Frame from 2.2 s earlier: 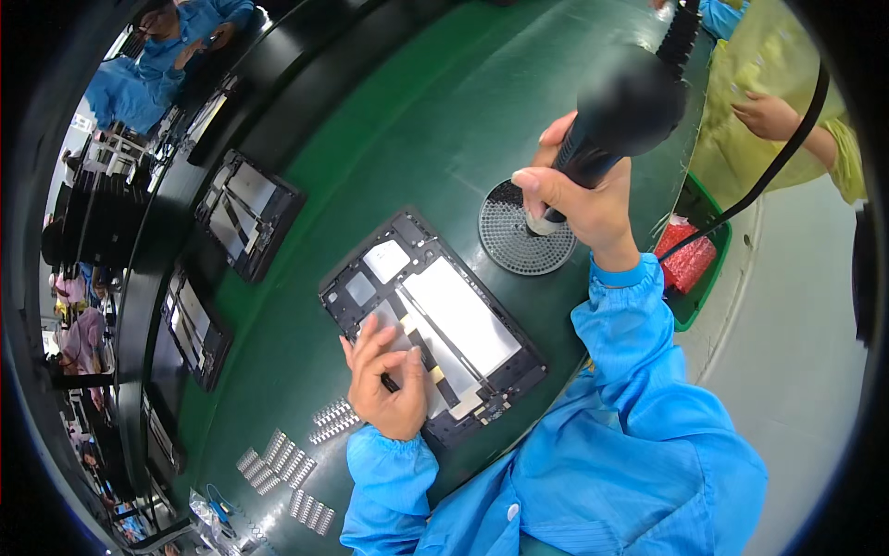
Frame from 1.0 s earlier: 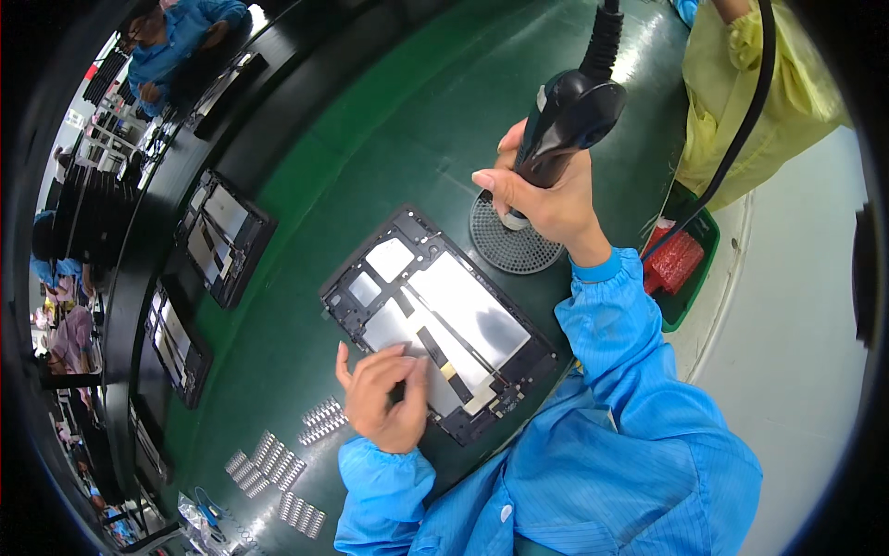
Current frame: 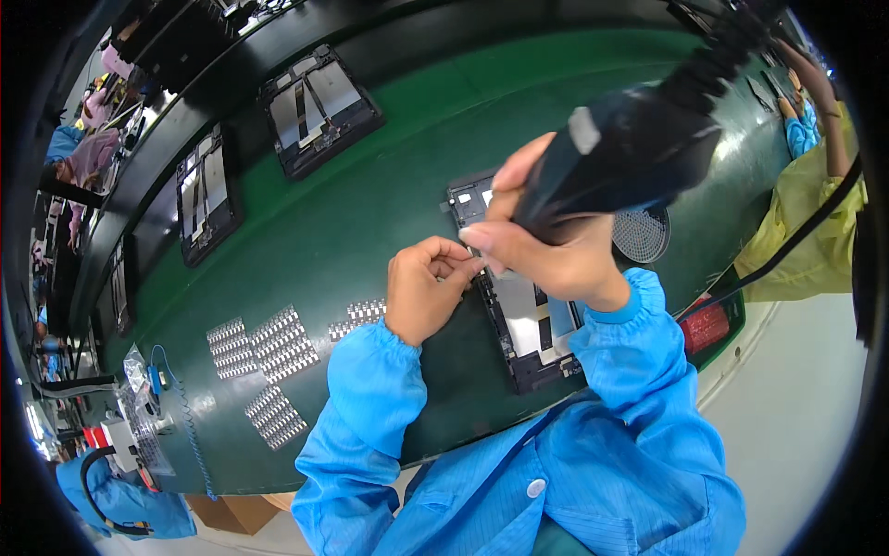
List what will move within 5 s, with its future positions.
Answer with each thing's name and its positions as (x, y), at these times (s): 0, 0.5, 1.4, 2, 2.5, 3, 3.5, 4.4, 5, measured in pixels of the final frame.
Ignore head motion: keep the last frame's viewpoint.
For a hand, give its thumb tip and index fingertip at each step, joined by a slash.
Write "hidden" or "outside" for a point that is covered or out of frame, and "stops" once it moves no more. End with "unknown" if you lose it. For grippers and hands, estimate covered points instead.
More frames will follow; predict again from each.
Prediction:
black electric screwdriver: (604, 164) (554, 164) (571, 185) (702, 125) (688, 121) (761, 138) (691, 145) (666, 148) (750, 130)
opened black tablet chassis: (528, 285) (528, 285) (528, 285) (528, 285) (528, 285) (528, 285) (528, 285) (528, 285) (632, 227)
left hand: (476, 264)/(467, 262) (476, 261)/(466, 263) (473, 257)/(472, 255) (477, 251)/(466, 255) (474, 249)/(464, 255) (524, 269)/(518, 265) (556, 270)/(549, 264) (572, 268)/(565, 265) (641, 332)/(639, 313)
right hand: (475, 233)/(505, 175) (445, 233)/(465, 183) (475, 231)/(491, 158) (649, 117)/(665, 112) (634, 118)/(652, 108) (700, 125)/(716, 110) (611, 172)/(632, 139) (578, 193)/(602, 152) (671, 124)/(690, 97)

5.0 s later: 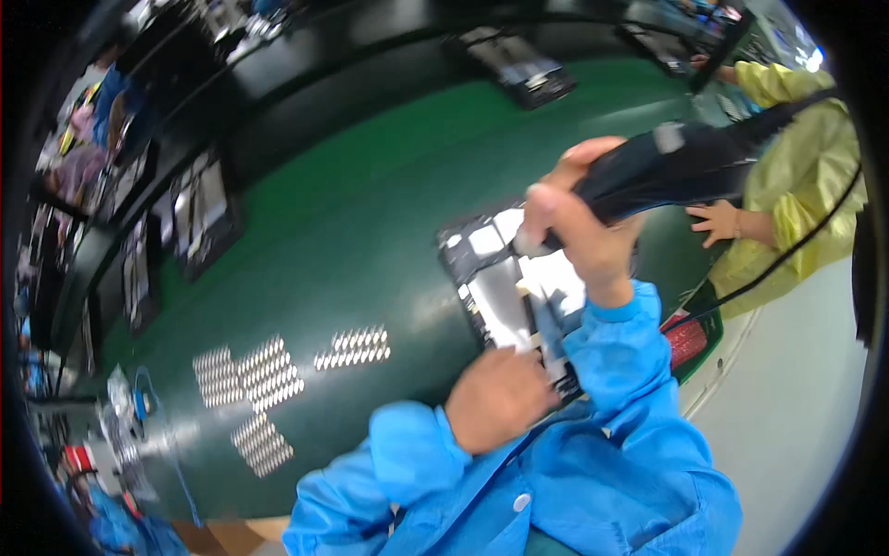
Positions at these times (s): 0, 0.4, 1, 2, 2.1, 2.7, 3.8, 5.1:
black electric screwdriver: (639, 178) (553, 141) (513, 164) (504, 138) (491, 133) (671, 152) (559, 191) (619, 231)
opened black tablet chassis: (517, 295) (464, 161) (306, 92) stops
opened black tablet chassis: (203, 211) (203, 211) (203, 211) (184, 155) (182, 151) (354, 165) (424, 282) (370, 312)
strip of small metal brackets: (353, 349) (353, 349) (353, 349) (353, 349) (353, 349) (353, 349) (353, 349) (277, 372)
left hand: (532, 400)/(529, 381) (444, 273)/(449, 242) (229, 213)/(229, 177) (138, 205)/(128, 185) (137, 198)/(129, 177) (197, 309)/(198, 238) (411, 383)/(414, 353) (275, 381)/(264, 360)
right hand: (519, 192)/(549, 152) (513, 159)/(530, 141) (450, 194)/(472, 166) (471, 179)/(486, 150) (462, 178)/(478, 150) (603, 161)/(620, 144) (510, 195)/(527, 185) (545, 228)/(576, 195)

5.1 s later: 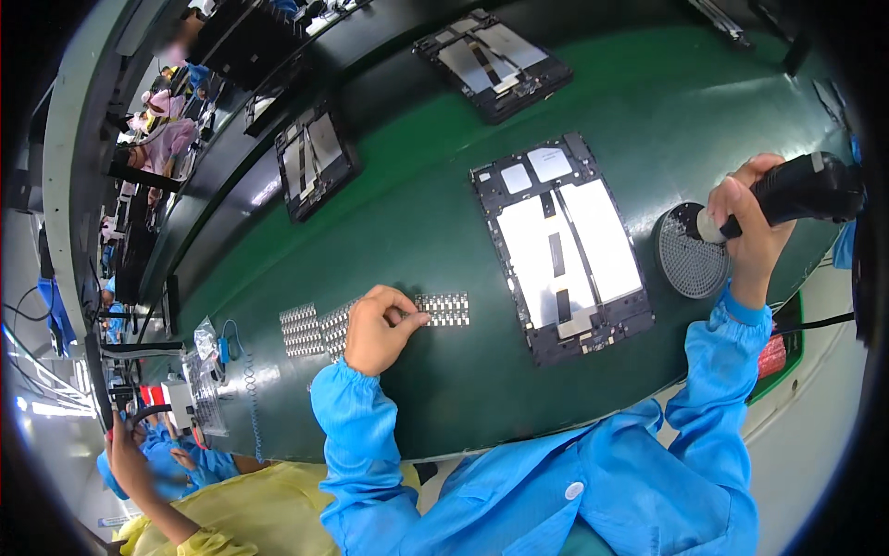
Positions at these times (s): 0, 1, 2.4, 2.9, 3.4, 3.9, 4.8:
black electric screwdriver: (785, 195) (773, 192) (771, 191) (631, 147) (620, 165) (755, 140) (773, 141)
opened black tablet chassis: (560, 250) (560, 250) (609, 241) (603, 265) (597, 265) (611, 237) (647, 227)
strip of small metal brackets: (442, 310) (446, 308) (488, 296) stops
left hand: (422, 322)/(412, 300) (434, 305)/(426, 301) (555, 236)/(514, 165) (557, 240)/(524, 173) (552, 239)/(523, 173) (564, 234)/(529, 168) (596, 220)/(559, 153)
right hand: (730, 181)/(751, 156) (719, 184)/(740, 156) (676, 212)/(709, 165) (536, 200)/(559, 158) (525, 220)/(549, 179) (653, 166)/(671, 117) (731, 142)/(741, 134)

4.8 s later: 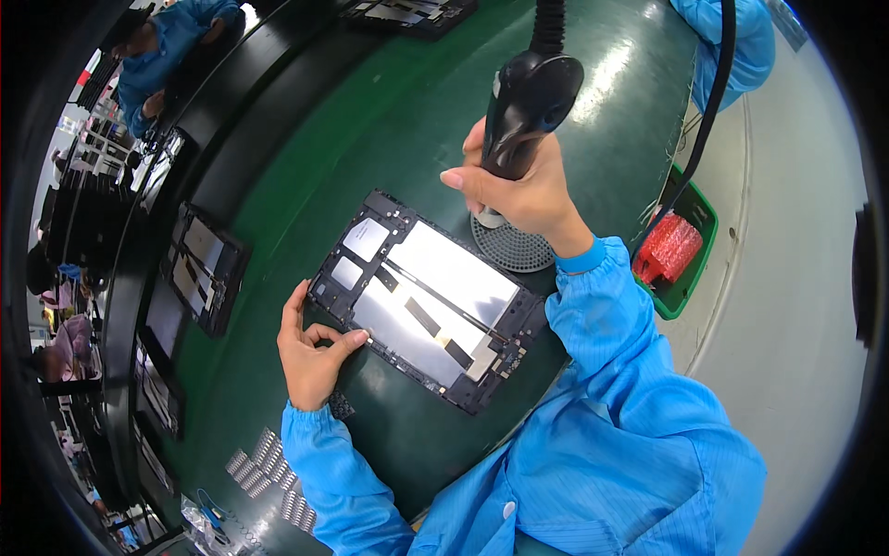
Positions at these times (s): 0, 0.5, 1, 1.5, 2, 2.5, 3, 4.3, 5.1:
black electric screwdriver: (521, 122) (459, 188) (251, 321) (243, 332) (258, 336) (254, 441) (258, 420) (349, 385) (336, 343)
opened black tablet chassis: (426, 302) (409, 326) (409, 352) (408, 348) (426, 301) (494, 323) (494, 323) (311, 356) (179, 289)
opened black tablet chassis: (206, 267) (206, 267) (206, 267) (206, 267) (206, 267) (206, 267) (206, 267) (206, 267) (155, 381)
left hand: (364, 335)/(309, 283) (343, 347)/(300, 299) (336, 364)/(299, 319) (332, 362)/(293, 317) (327, 332)/(313, 298) (369, 340)/(345, 303) (456, 454)/(465, 412) (375, 437)/(350, 418) (188, 424)/(165, 396)
right hand: (449, 178)/(467, 149) (361, 267)/(376, 214) (252, 389)/(238, 362) (248, 388)/(235, 363) (262, 387)/(244, 317) (313, 498)/(293, 440) (342, 506)/(257, 329) (298, 401)/(288, 371) (306, 390)/(308, 350)

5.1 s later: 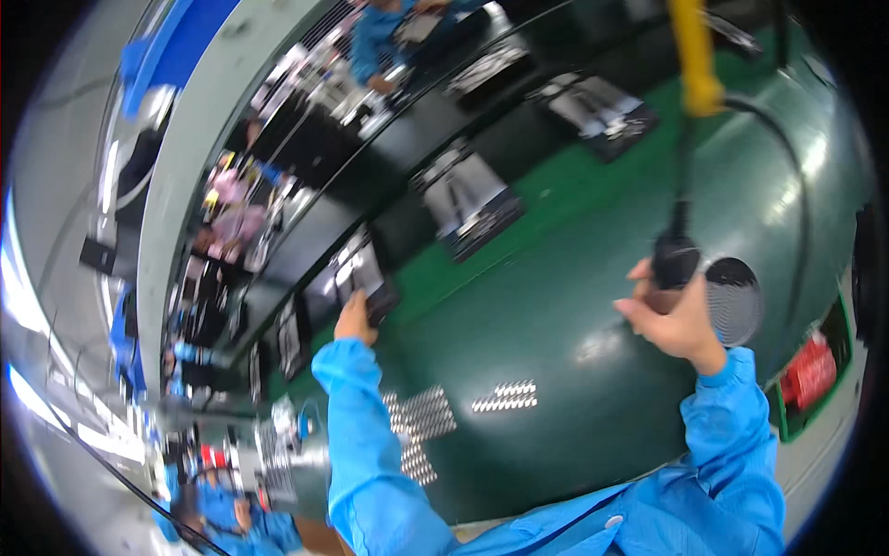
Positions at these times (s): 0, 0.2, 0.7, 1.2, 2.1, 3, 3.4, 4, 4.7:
black electric screwdriver: (672, 267) (671, 254) (728, 248) (743, 233) (747, 238) (774, 209) (800, 214) (770, 186) (774, 194)
opened black tablet chassis: (357, 275) (349, 269) (500, 311) (613, 339) (623, 333) (623, 333) (623, 333) (642, 329) (644, 341)
strip of small metal brackets: (506, 398) (506, 398) (506, 398) (506, 398) (527, 390) (515, 372) (511, 380) stops
left hand: (369, 328)/(363, 292) (350, 310)/(337, 290) (480, 361)/(467, 347) (627, 445)/(630, 394) (519, 403)/(507, 382) (532, 375)/(519, 377) (634, 356)/(622, 359) (665, 373)/(666, 371) (582, 347)/(581, 339)
right hand: (623, 303)/(639, 270) (643, 286)/(648, 256) (681, 271)/(694, 247) (690, 262)/(704, 233) (693, 264)/(708, 238) (716, 235)/(727, 194) (750, 224)/(764, 211) (726, 205)/(735, 180) (722, 217)/(732, 194)

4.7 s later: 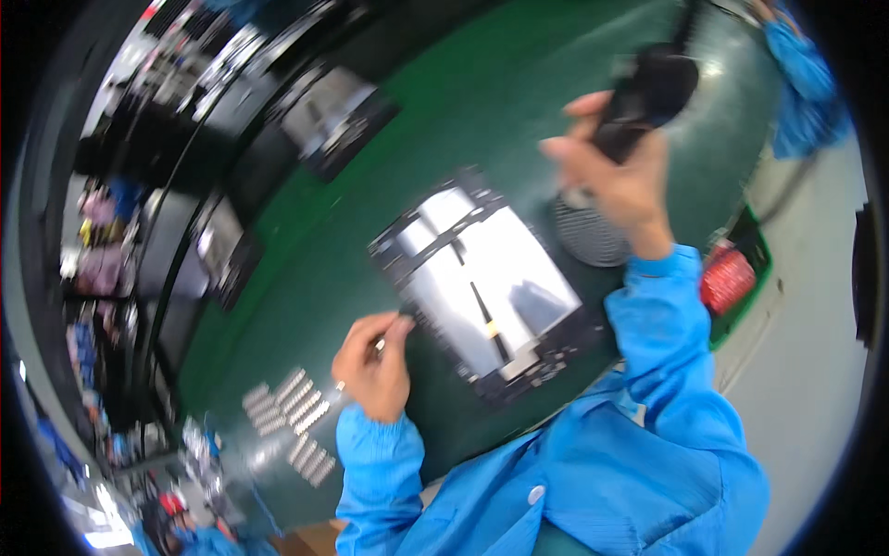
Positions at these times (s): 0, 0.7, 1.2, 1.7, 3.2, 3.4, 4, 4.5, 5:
black electric screwdriver: (639, 108) (570, 293) (382, 249) (381, 254) (632, 100) (628, 100) (390, 208) (357, 232) (361, 238)
left hand: (397, 325)/(393, 317) (415, 312)/(408, 309) (414, 313)/(405, 312) (416, 312)/(407, 313) (412, 293)/(405, 290) (412, 292)/(406, 289) (401, 307)/(404, 306) stops
right hand: (552, 144)/(569, 112) (447, 312)/(460, 236) (332, 322)/(322, 279) (336, 321)/(331, 286) (558, 134)/(580, 107) (558, 135)/(577, 111) (329, 300)/(323, 254) (324, 303)/(321, 270) (330, 307)/(325, 274)

